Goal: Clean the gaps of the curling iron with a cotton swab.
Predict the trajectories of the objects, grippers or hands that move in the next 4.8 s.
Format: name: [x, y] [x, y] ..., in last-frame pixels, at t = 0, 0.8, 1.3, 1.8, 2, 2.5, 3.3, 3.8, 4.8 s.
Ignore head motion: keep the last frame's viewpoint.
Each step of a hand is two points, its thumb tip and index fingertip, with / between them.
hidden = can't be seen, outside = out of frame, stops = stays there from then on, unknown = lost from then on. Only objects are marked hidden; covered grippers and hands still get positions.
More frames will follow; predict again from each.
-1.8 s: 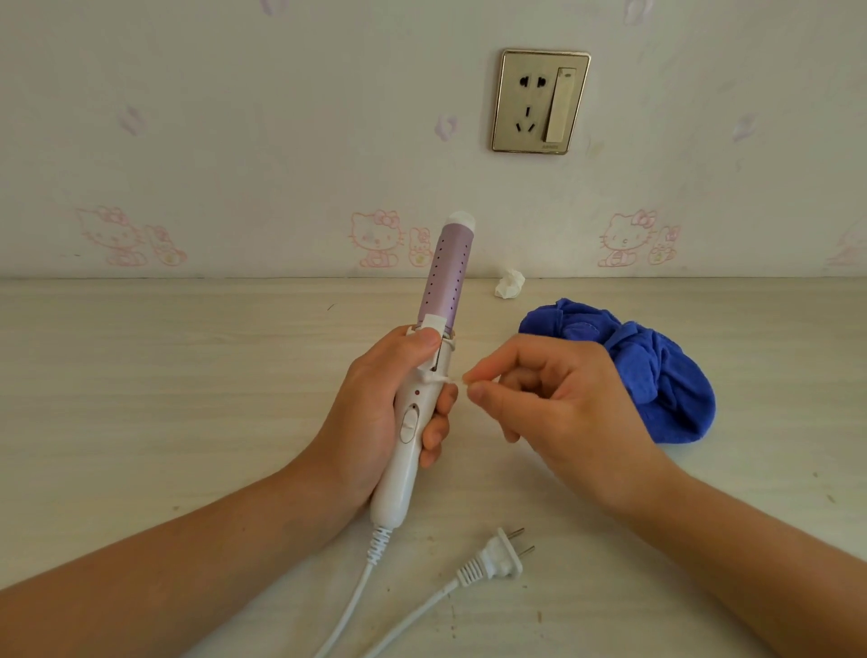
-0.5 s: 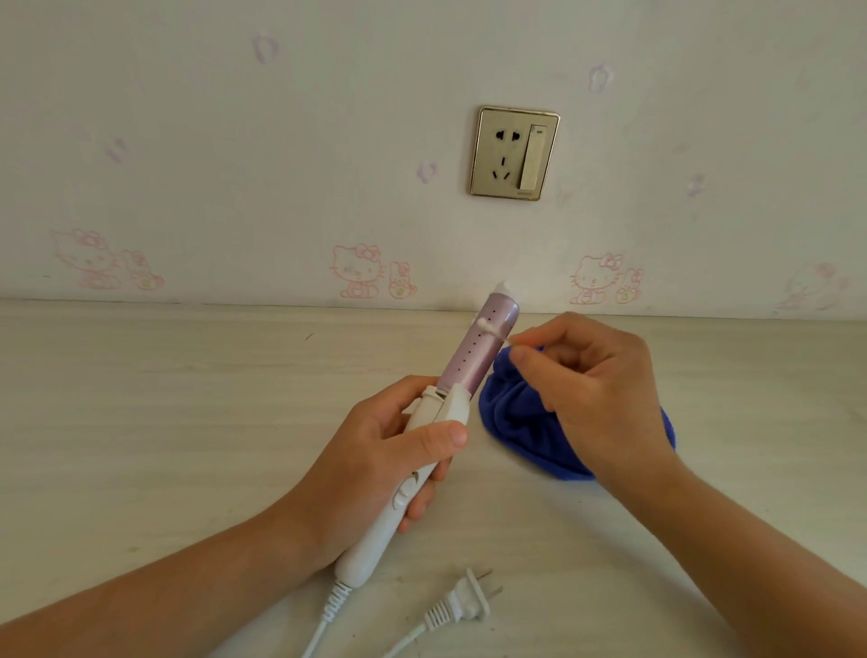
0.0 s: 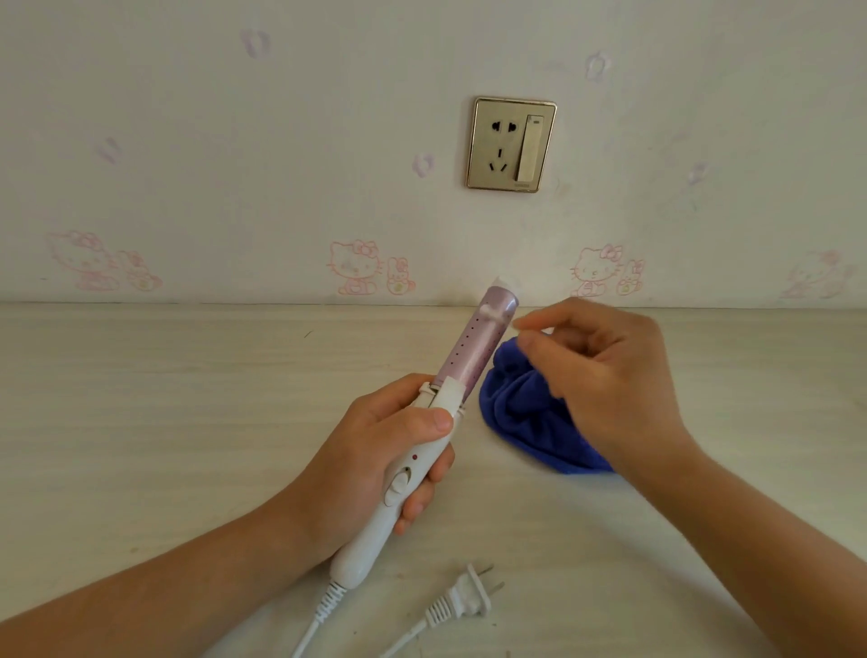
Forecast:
cotton swab: [516, 324] [485, 356] [475, 367] [506, 335] [488, 355] [471, 375] [492, 350] [469, 372] [489, 353]
left hand: [447, 421]/[463, 414] [448, 416]/[465, 412] [453, 408]/[462, 414] [476, 440]/[450, 417] [478, 443]/[456, 434] [476, 446]/[461, 405] [419, 382]/[466, 427] [435, 388]/[460, 416] [438, 374]/[466, 379]
right hand: [527, 337]/[517, 337] [497, 362]/[487, 361] [490, 375]/[478, 377] [516, 347]/[505, 348] [503, 360]/[493, 363] [486, 381]/[472, 386] [506, 353]/[495, 352] [484, 379]/[474, 381] [500, 360]/[494, 365]

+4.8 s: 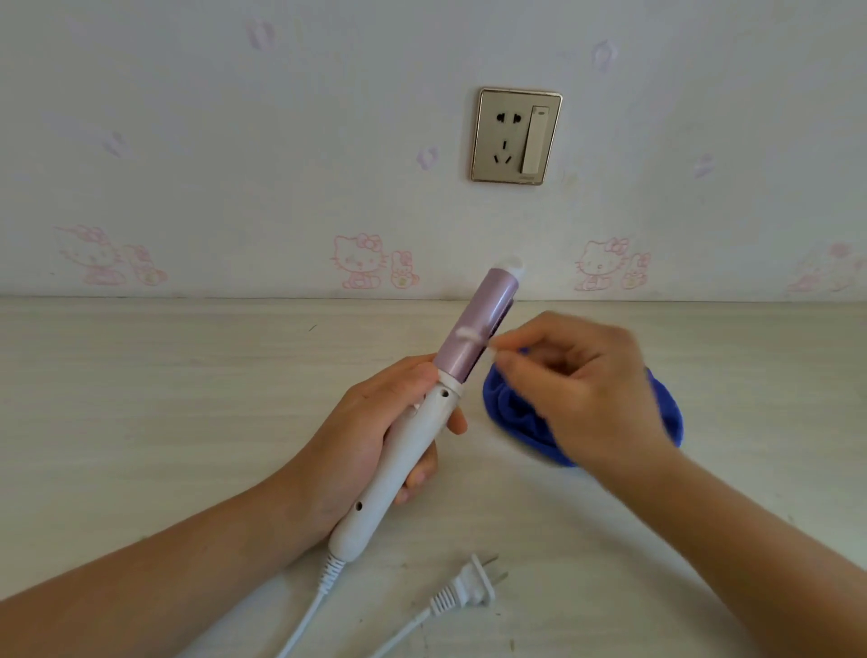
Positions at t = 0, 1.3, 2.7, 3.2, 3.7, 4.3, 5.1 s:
cotton swab: [493, 346] [536, 306] [527, 312] [480, 356] [522, 319] [510, 330] [521, 323]
left hand: [442, 367]/[470, 371] [456, 401]/[473, 400] [446, 384]/[463, 416] [445, 378]/[469, 386] [462, 410]/[468, 373] [438, 398]/[465, 412] [433, 372]/[480, 398]
right hand: [504, 353]/[498, 357] [546, 317]/[540, 320] [538, 325]/[531, 331] [492, 365]/[484, 374] [534, 329]/[525, 333] [526, 337]/[515, 340] [530, 332]/[521, 336]

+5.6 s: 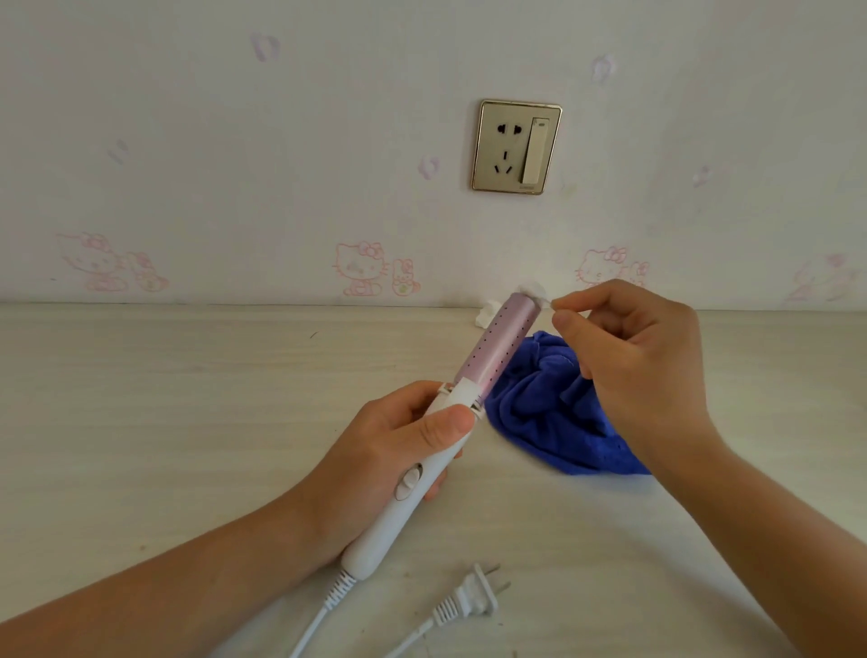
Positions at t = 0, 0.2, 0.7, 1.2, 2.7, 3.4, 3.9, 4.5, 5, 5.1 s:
white and purple curling iron: [446, 426] [442, 425] [444, 419] [449, 427] [434, 411] [446, 416] [441, 413] [451, 420] [450, 417] [444, 416]
cotton swab: [554, 307] [554, 309] [558, 305] [538, 333] [473, 390] [522, 340] [501, 363] [551, 315] [545, 317] [525, 337]
left hand: [461, 414]/[471, 423] [459, 407]/[476, 402] [458, 413]/[472, 379] [465, 409]/[479, 439] [445, 394]/[459, 434] [456, 401]/[463, 441] [451, 400]/[460, 442] [459, 410]/[463, 451] [455, 407]/[466, 449] [448, 404]/[463, 447]
right hand: [565, 316]/[560, 318] [565, 318]/[561, 320] [567, 317]/[563, 319] [543, 335]/[540, 343] [477, 399]/[480, 409] [528, 348]/[526, 357] [503, 370]/[506, 384] [552, 326]/[551, 335] [547, 328]/[546, 338] [527, 348]/[526, 358]

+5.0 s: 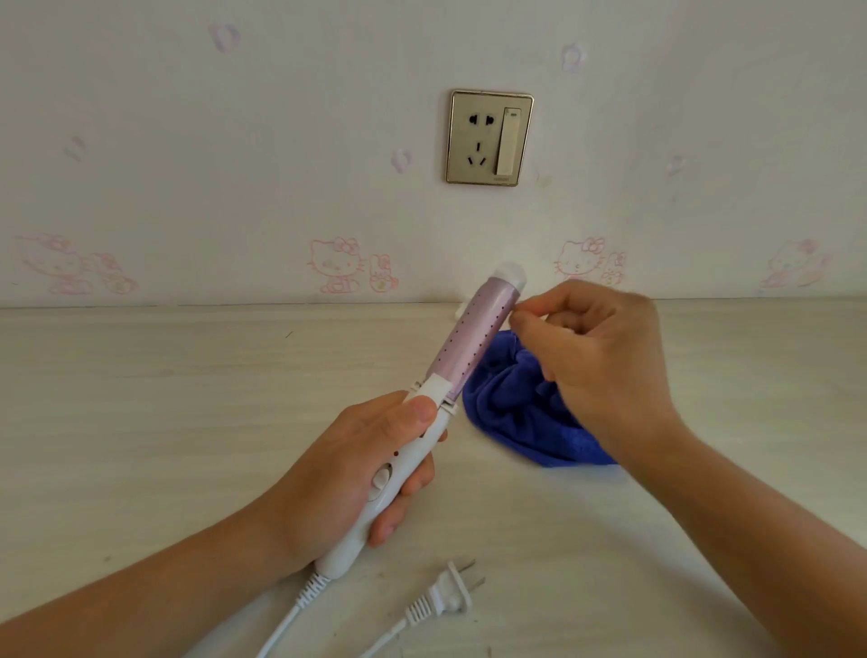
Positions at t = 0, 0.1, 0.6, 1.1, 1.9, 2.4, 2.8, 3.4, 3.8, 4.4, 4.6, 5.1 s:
white and purple curling iron: [421, 414] [415, 413] [412, 412] [410, 412] [419, 414] [410, 411] [408, 407] [377, 400] [397, 406] [405, 410] stops
cotton swab: [518, 309] [497, 330] [495, 330] [475, 349] [522, 302] [495, 327] [501, 320] [444, 378] [499, 330] [478, 350] [478, 349] [462, 365]
left hand: [424, 404]/[440, 445] [417, 400]/[437, 443] [412, 399]/[438, 440] [409, 394]/[436, 440] [419, 401]/[440, 441] [407, 397]/[434, 438] [404, 391]/[436, 436] [371, 366]/[418, 418] [392, 382]/[431, 428] [398, 393]/[434, 440] stops
right hand: [520, 321]/[518, 331] [500, 341]/[499, 352] [500, 343]/[498, 352] [478, 361]/[478, 371] [530, 314]/[526, 324] [500, 339]/[499, 350] [507, 330]/[506, 340] [449, 386]/[453, 398] [504, 332]/[501, 340] [477, 360]/[477, 371] [479, 358]/[478, 365] [468, 371]/[468, 382]

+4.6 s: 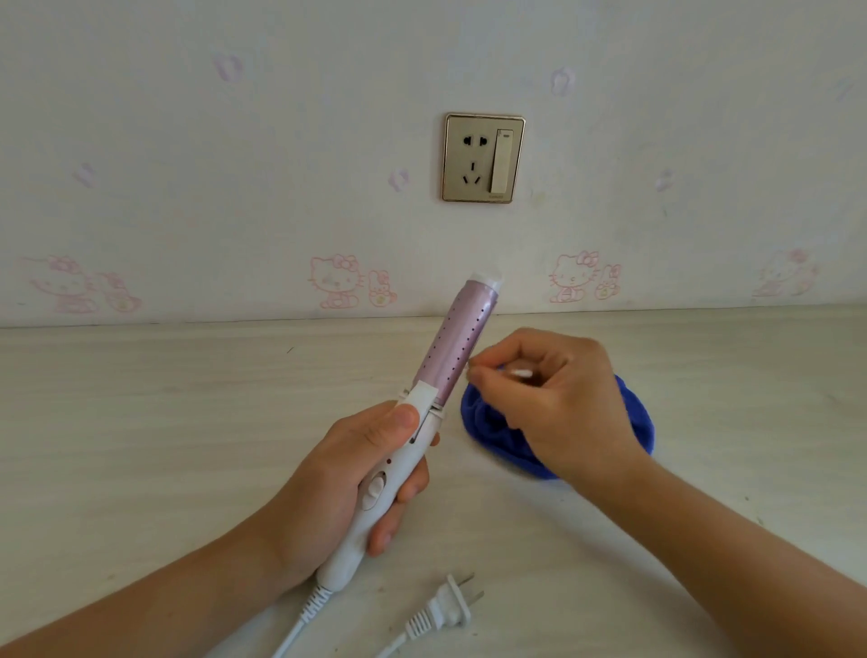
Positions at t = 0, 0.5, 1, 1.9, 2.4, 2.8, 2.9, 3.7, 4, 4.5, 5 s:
white and purple curling iron: [410, 425] [407, 421] [401, 422] [366, 384] [374, 383] [404, 416] [408, 417] [409, 428] [402, 423] stops
cotton swab: [474, 364] [459, 379] [560, 291] [507, 334] [507, 336] [526, 311] [529, 311] [510, 332] [464, 376] [450, 390] [464, 367]
left hand: [405, 409]/[434, 451] [401, 406]/[435, 450] [402, 407]/[428, 437] [347, 343]/[410, 394] [354, 344]/[419, 396] [380, 383]/[439, 431] [389, 392]/[443, 439] [393, 384]/[447, 452] [385, 382]/[443, 447] stops
right hand: [476, 372]/[475, 380] [465, 385]/[465, 396] [562, 303]/[560, 308] [509, 342]/[507, 346] [508, 342]/[508, 348] [529, 321]/[528, 327] [533, 320]/[535, 325] [515, 337]/[514, 345] [465, 385]/[468, 395] [452, 400]/[457, 407] [468, 375]/[460, 381]

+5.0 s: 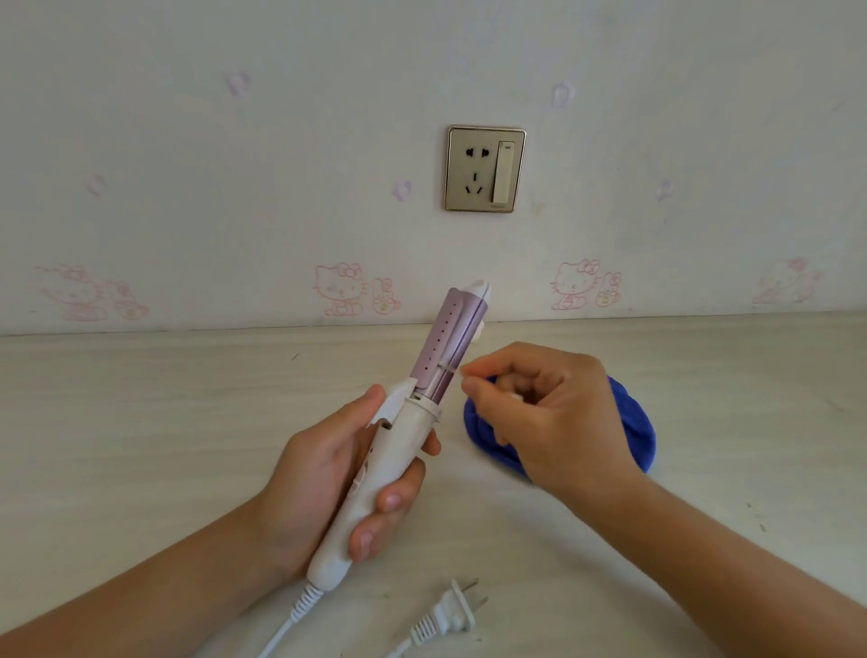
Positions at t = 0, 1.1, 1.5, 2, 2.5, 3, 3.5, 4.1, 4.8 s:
white and purple curling iron: [404, 430] [415, 436] [414, 437] [421, 439] [418, 439] [415, 433] [406, 431] [421, 439] [399, 434]
cotton swab: [467, 374] [473, 387] [466, 390] [475, 382] [497, 351] [479, 368] [454, 396] [508, 342] [452, 394]
left hand: [386, 389]/[444, 457] [397, 399]/[454, 469] [396, 400]/[451, 467] [403, 405]/[449, 467] [402, 403]/[449, 467] [427, 420]/[431, 453] [423, 424]/[430, 447] [409, 410]/[450, 464] [384, 398]/[442, 460]
right hand: [471, 382]/[463, 388] [470, 384]/[460, 388] [460, 398]/[450, 400] [468, 384]/[462, 385] [500, 356]/[497, 363] [484, 377]/[479, 384] [458, 402]/[455, 409] [511, 346]/[504, 350] [452, 404]/[449, 411]

